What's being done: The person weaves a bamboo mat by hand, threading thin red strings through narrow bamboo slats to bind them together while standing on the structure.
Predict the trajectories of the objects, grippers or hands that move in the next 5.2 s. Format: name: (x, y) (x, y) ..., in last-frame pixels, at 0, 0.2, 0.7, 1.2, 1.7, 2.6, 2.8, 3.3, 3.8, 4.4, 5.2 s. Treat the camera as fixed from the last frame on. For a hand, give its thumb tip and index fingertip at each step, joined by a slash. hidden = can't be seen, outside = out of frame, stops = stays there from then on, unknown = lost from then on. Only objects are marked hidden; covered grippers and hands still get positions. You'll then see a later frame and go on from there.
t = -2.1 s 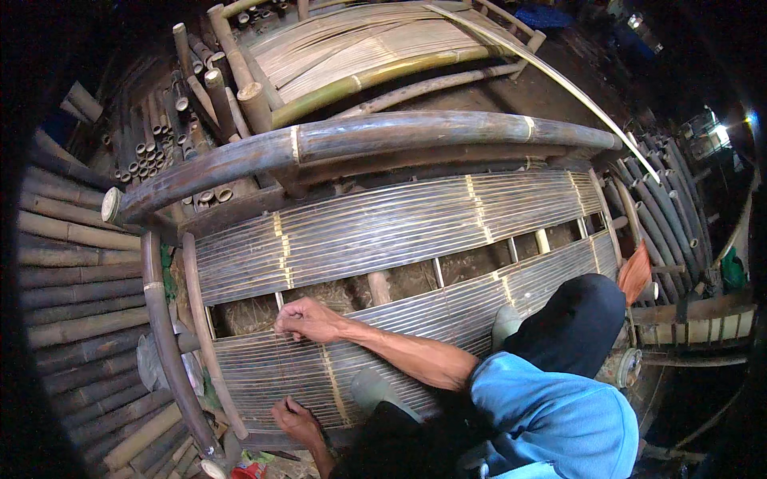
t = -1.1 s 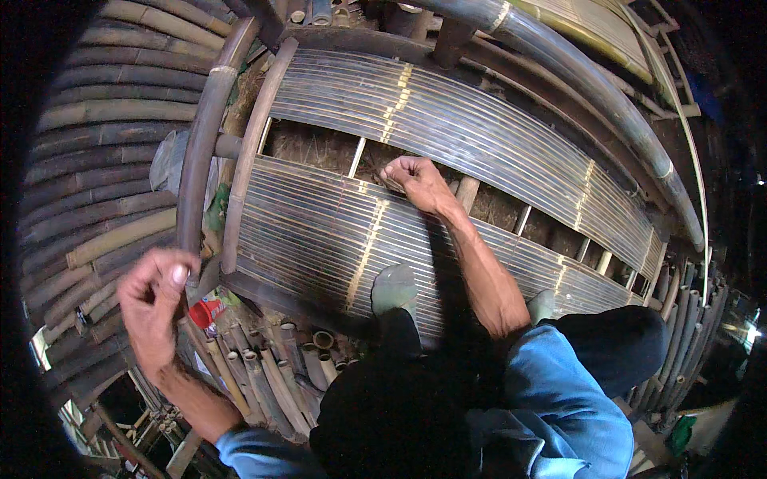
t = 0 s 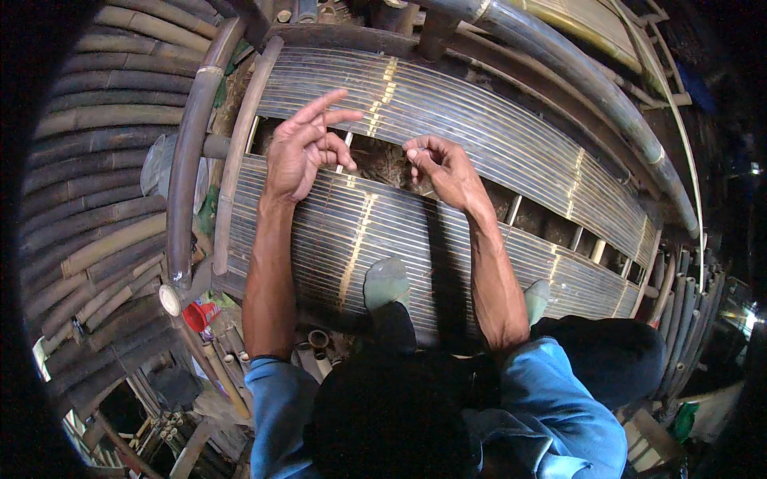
thin red string: (378, 162) (382, 171) (292, 240) (296, 238) (317, 193) (264, 201) (251, 202) (203, 214) (331, 152) (339, 166) (279, 241)
narrow bamboo slat: (491, 181) (491, 181) (491, 181) (491, 181) (491, 181) (480, 175) (487, 181) (478, 206) stops
left hand: (332, 123)/(340, 89) (384, 181)/(382, 108) (203, 345)/(208, 350) (235, 310)/(224, 308) (305, 210)/(299, 209) (175, 197)/(184, 220) (176, 199)/(187, 221) (133, 225)/(143, 226) (325, 146)/(327, 140) (333, 151)/(333, 120) (121, 382)/(123, 387)
right hand: (413, 149)/(409, 155) (391, 166)/(388, 163) (404, 159)/(405, 158) (376, 186)/(390, 192) (368, 189)/(385, 188) (395, 167)/(397, 151) (426, 156)/(417, 142) (401, 191)/(401, 181) (363, 157)/(361, 149) (363, 151)/(357, 157) (371, 165)/(376, 166)

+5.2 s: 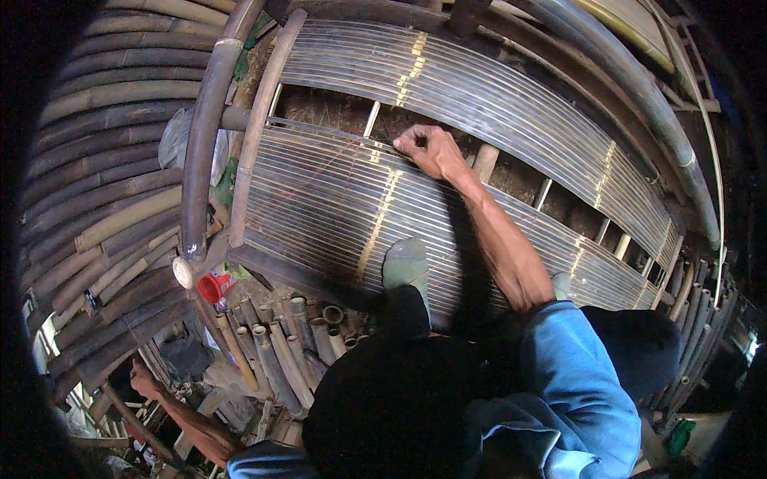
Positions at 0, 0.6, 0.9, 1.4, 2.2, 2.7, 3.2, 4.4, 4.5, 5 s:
thin red string: (294, 216) (339, 184) (339, 184) (336, 166) (324, 152) (490, 178) stops
thin red string: (468, 260) (468, 260) (468, 260) (468, 260) (468, 260) (468, 260) (443, 214) (485, 189) (507, 185) (606, 330)
left hand: (125, 359)/(127, 364) (307, 135)/(294, 122) (323, 143)/(306, 125) (325, 176)/(323, 177) (255, 154)/(255, 173) (430, 218)/(415, 214) (441, 219)/(446, 196) (514, 186)/(507, 194) (518, 189)/(511, 194) (542, 239)/(550, 228)
right hand: (394, 140)/(399, 142) (389, 155)/(396, 157) (394, 154)/(399, 155) (387, 153)/(394, 154) (450, 156)/(450, 152) (521, 224)/(512, 213) (503, 228)/(506, 222) (525, 203)/(524, 201) (538, 207)/(536, 210) (702, 384)/(694, 371)

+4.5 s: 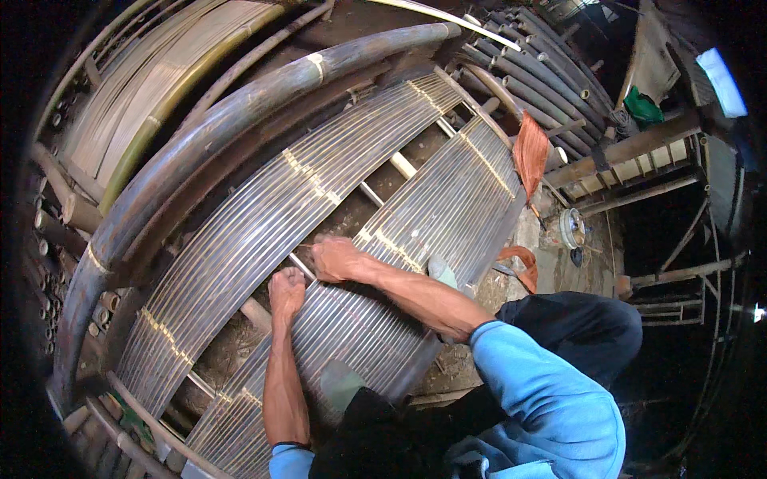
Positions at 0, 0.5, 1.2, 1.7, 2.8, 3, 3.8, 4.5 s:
thin red string: (306, 257) (438, 277) (317, 311) (327, 316) (329, 343) (314, 356) (315, 328) (315, 328)
thin red string: hidden hidden hidden hidden hidden hidden (385, 215) (436, 187)
left hand: (298, 273)/(302, 278) (339, 289)/(333, 274) (326, 347)/(333, 339) (333, 351)/(347, 369) (327, 370)/(337, 388) (305, 399)/(322, 400) (283, 360)/(255, 346) (348, 304)/(347, 303)
right hand: (318, 264)/(323, 262) (582, 214)/(550, 221) (298, 264)/(303, 262) (321, 268)/(342, 263) (333, 358)/(343, 335) (341, 346)/(336, 331) (385, 215)/(376, 211) (443, 185)/(439, 178)

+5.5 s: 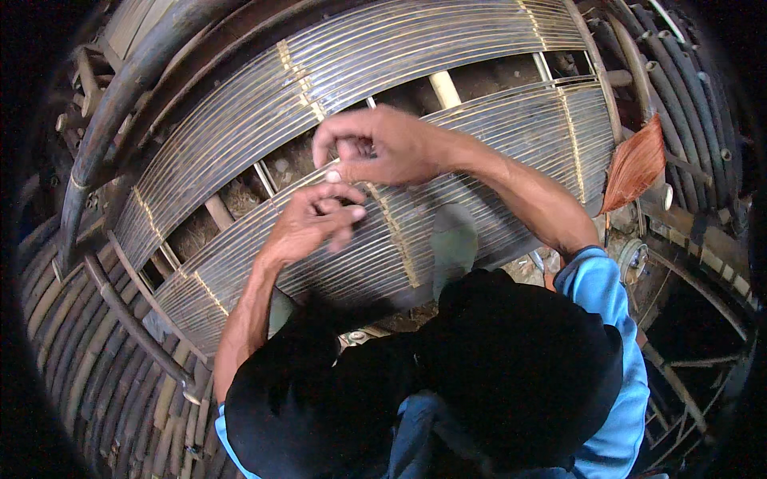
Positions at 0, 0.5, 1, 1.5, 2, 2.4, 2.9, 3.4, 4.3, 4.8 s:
thin red string: (348, 192) (328, 138) (368, 129) (550, 202) (374, 171) (363, 187) (349, 243) (317, 249) hidden hidden
thin red string: hidden hidden hidden hidden hidden hidden hidden hidden (556, 122) (541, 114)
left hand: (353, 212)/(351, 196) (220, 241)/(221, 244) (361, 124)/(363, 129) (397, 145)/(403, 106) (351, 219)/(358, 218) (339, 261)/(343, 253) (329, 284)/(331, 313) (251, 304)/(262, 307) (228, 163)/(222, 141) (507, 118)/(507, 95)
right hand: (344, 177)/(343, 167) (416, 112)/(409, 101) (385, 121)/(380, 117) (620, 243)/(600, 242) (519, 34)/(482, 27) (369, 115)/(381, 121) (357, 224)/(371, 202) (411, 155)/(416, 130) (551, 119)/(560, 118) (549, 115)/(548, 123)

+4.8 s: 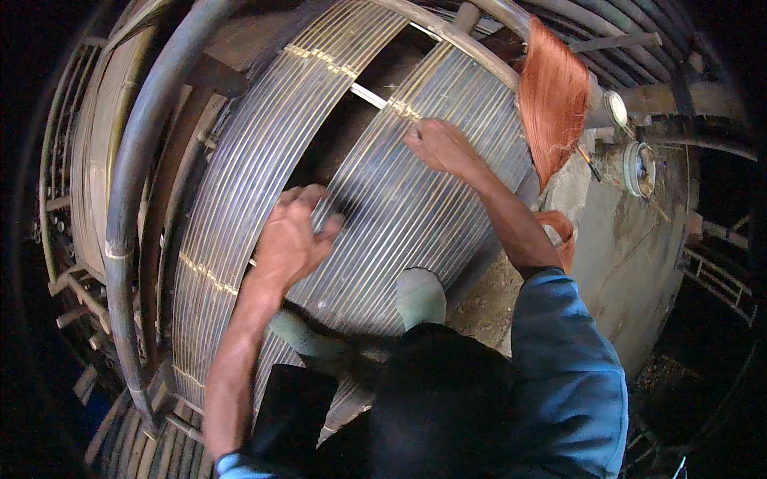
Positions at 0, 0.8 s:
thin red string: (407, 138) (350, 114)
left hand: (332, 220)/(322, 193) (325, 140)/(297, 109)
right hand: (413, 134)/(424, 138) (375, 92)/(374, 94)

